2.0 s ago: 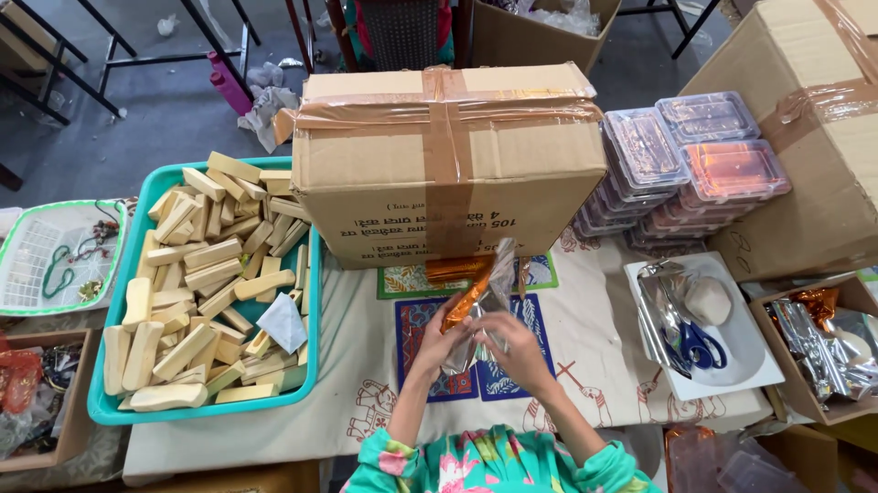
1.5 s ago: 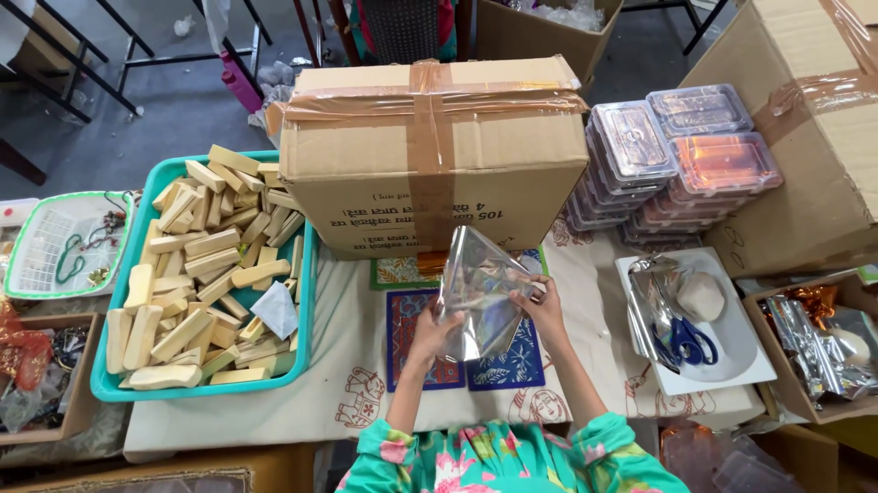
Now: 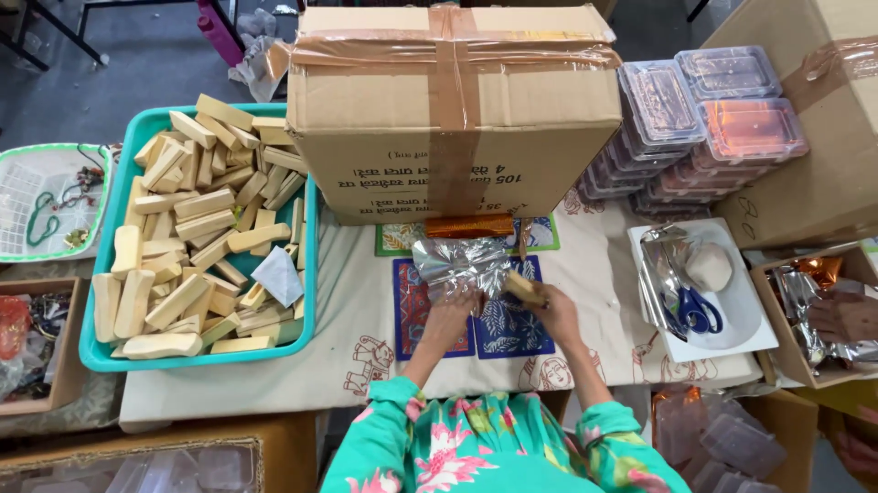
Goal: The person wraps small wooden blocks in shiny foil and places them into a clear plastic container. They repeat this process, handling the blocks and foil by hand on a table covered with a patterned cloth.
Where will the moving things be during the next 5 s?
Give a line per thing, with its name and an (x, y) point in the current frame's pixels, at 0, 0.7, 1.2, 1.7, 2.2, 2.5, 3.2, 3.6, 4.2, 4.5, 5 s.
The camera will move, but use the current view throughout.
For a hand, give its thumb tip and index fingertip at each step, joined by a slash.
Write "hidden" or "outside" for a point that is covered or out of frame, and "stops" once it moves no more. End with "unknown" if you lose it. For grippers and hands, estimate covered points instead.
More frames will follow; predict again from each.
small wooden block: (525, 289) (486, 288) (487, 290) (482, 291) stops
left hand: (459, 311)/(479, 287) (461, 299)/(454, 279) (475, 307)/(478, 280) (473, 323)/(444, 275) (472, 311)/(463, 272) (466, 306)/(457, 266) (470, 328)/(467, 313) (468, 317)/(465, 310) (475, 304)/(466, 284) (460, 302)/(465, 287) (465, 302)/(461, 291)
right hand: (530, 302)/(535, 285) (498, 304)/(494, 279) (497, 303)/(486, 275) (499, 302)/(488, 275) (496, 307)/(485, 278) (490, 307)/(485, 277) (486, 308)/(484, 280) (488, 307)/(485, 277) (484, 312)/(484, 276) (483, 313)/(482, 275) (490, 302)/(485, 279)

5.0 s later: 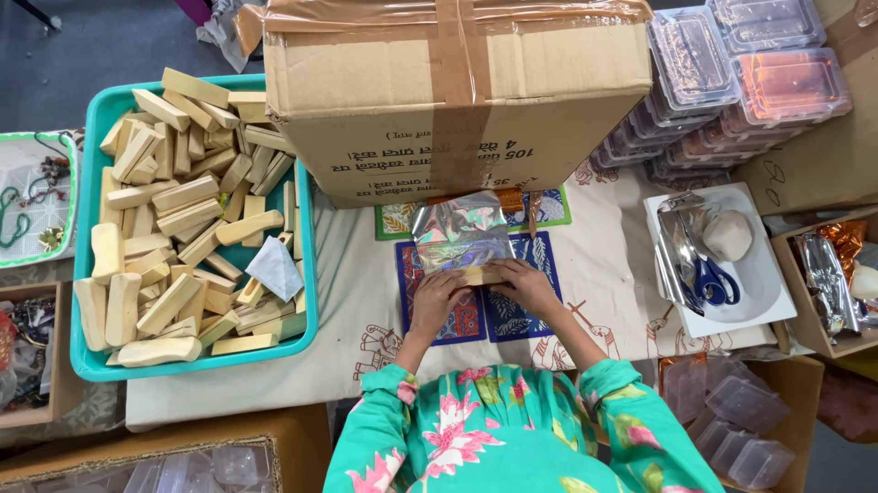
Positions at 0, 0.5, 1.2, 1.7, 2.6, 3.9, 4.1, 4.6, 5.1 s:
left hand: (467, 291)/(463, 280) (463, 292)/(458, 274) (464, 293)/(459, 274) (470, 298)/(469, 276) (465, 286)/(455, 259) (436, 276)/(428, 264) (467, 280)/(466, 261) (461, 275)/(459, 249) (460, 277)/(460, 251)
right hand: (493, 290)/(488, 266) (489, 291)/(485, 274) (484, 299)/(488, 273) (484, 292)/(487, 271) (488, 281)/(479, 255) (491, 282)/(481, 253) (489, 281)/(482, 255) (488, 270)/(477, 239) (484, 278)/(481, 243)

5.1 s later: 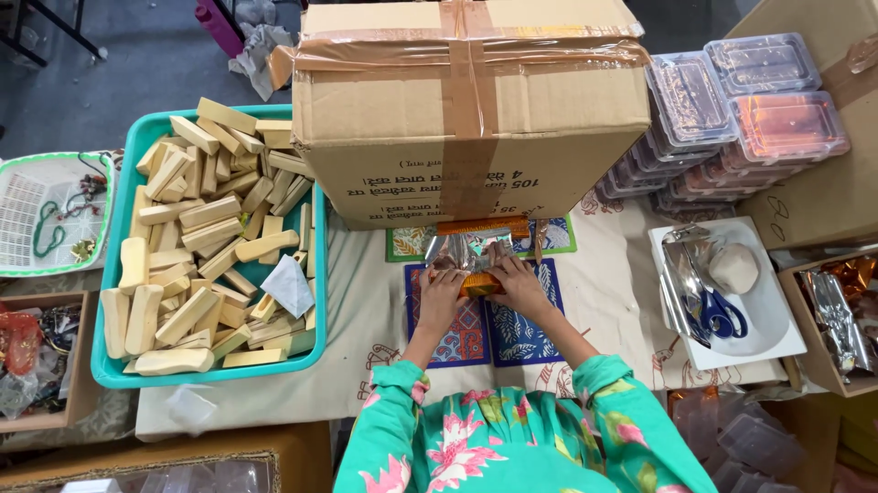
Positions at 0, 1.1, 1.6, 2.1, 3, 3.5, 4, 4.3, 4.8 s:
orange and silver foil sheet: (471, 263) (463, 265) (467, 270) (468, 271) (478, 283) (473, 281) (477, 274) stops
left hand: (465, 299)/(466, 273) (432, 271)/(418, 256) (435, 264)/(431, 264) (457, 282)/(443, 259) (470, 299)/(464, 281) (464, 284)/(461, 277) (467, 283)/(463, 270) (465, 275)/(462, 266) (460, 274)/(461, 259)
right hand: (489, 301)/(487, 267) (487, 299)/(483, 269) (490, 301)/(484, 269) (487, 304)/(484, 257) (489, 279)/(487, 274) (490, 281)/(489, 274) (492, 275)/(489, 267) (491, 276)/(490, 264) (496, 268)/(491, 261)

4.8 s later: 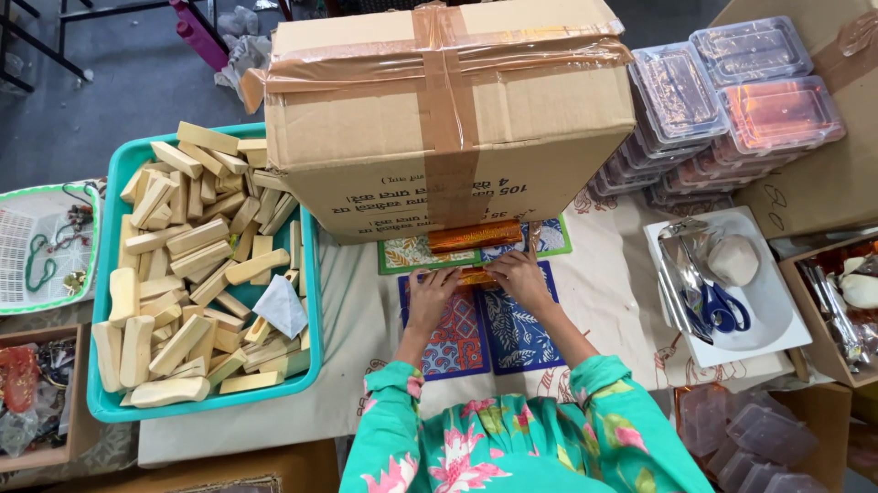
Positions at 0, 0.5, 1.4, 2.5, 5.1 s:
orange and silver foil sheet: (473, 277) (471, 276) (481, 250) (481, 250) (473, 258)
left hand: (458, 284)/(458, 269) (462, 292)/(454, 268) (470, 269)/(467, 244) (470, 275)/(459, 244) (486, 334)/(478, 316)
right hand: (494, 276)/(488, 269) (487, 271)/(484, 262) (499, 266)/(497, 238) (491, 274)/(505, 240) outside

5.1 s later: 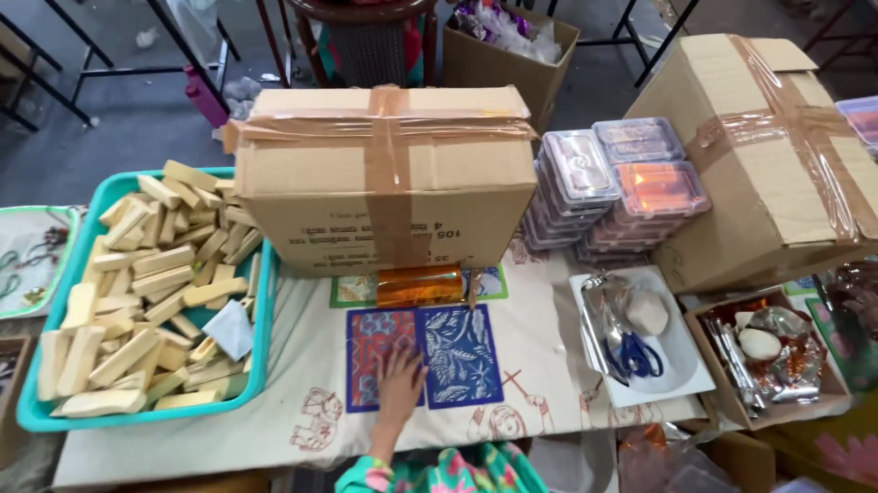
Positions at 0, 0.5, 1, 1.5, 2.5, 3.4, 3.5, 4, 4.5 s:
clear plastic hinged container: hidden (440, 352) (420, 359) (431, 348) (419, 328) stops
white wiping cloth: (229, 329) (229, 329) (229, 329) (229, 329) (219, 320) (441, 355) (438, 352) (425, 332) (453, 345)
left hand: (429, 372)/(423, 354) (385, 371)/(379, 355) (408, 403)/(420, 386) (417, 338)/(416, 330) (244, 329)/(229, 329) (414, 341)/(402, 321) (399, 339)/(388, 321) (386, 328)/(378, 308) (386, 328)/(380, 309)
right hand: (847, 417)/(869, 412) (482, 348)/(493, 323) (458, 361)/(468, 338) (459, 352)/(480, 327) (440, 365)/(449, 347) (467, 361)/(467, 352) (452, 357)/(448, 347) (422, 346)/(412, 335) (446, 370)/(444, 367)

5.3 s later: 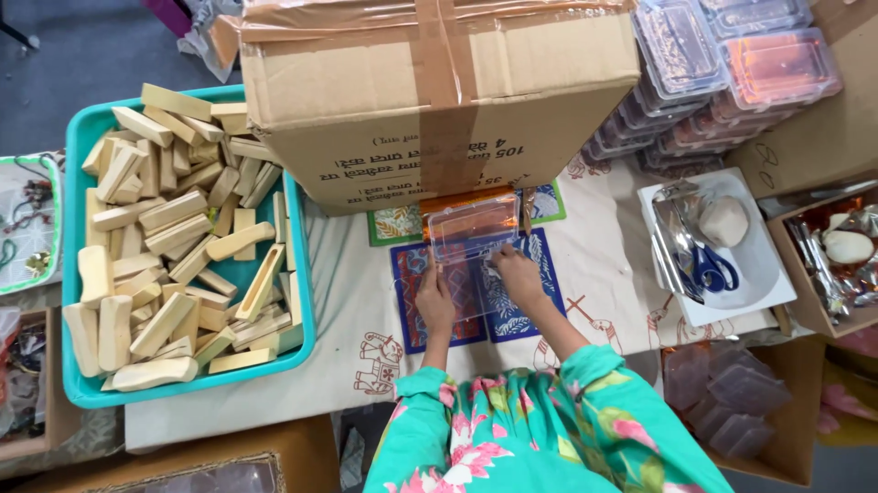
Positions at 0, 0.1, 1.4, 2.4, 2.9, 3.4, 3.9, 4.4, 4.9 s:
orange and silver foil sheet: (472, 225) (472, 225) (472, 225) (472, 225) (472, 225) (464, 221) (467, 220) (400, 256) (453, 264)
clear plastic hinged container: (476, 260) (473, 252) (477, 259) (482, 259) (482, 247) (501, 257) (517, 257) (472, 248) (479, 241)
white wiping cloth: (495, 260) (500, 253) (505, 259) (509, 254) (607, 237) stops
left hand: (438, 271)/(428, 246) (437, 272)/(427, 247) (439, 269)/(428, 247) (439, 265)/(427, 244) (434, 249)/(428, 235) (442, 229)/(440, 217) (462, 239)/(460, 210) (401, 265)/(384, 260) (451, 276)/(453, 265)
right hand: (500, 266)/(494, 261) (502, 272)/(497, 263) (506, 277)/(502, 280) (524, 266)/(517, 258) (544, 251)/(561, 230) (546, 238)/(549, 229) (568, 237)/(572, 230) (509, 230)/(526, 213) (474, 263)/(467, 258)

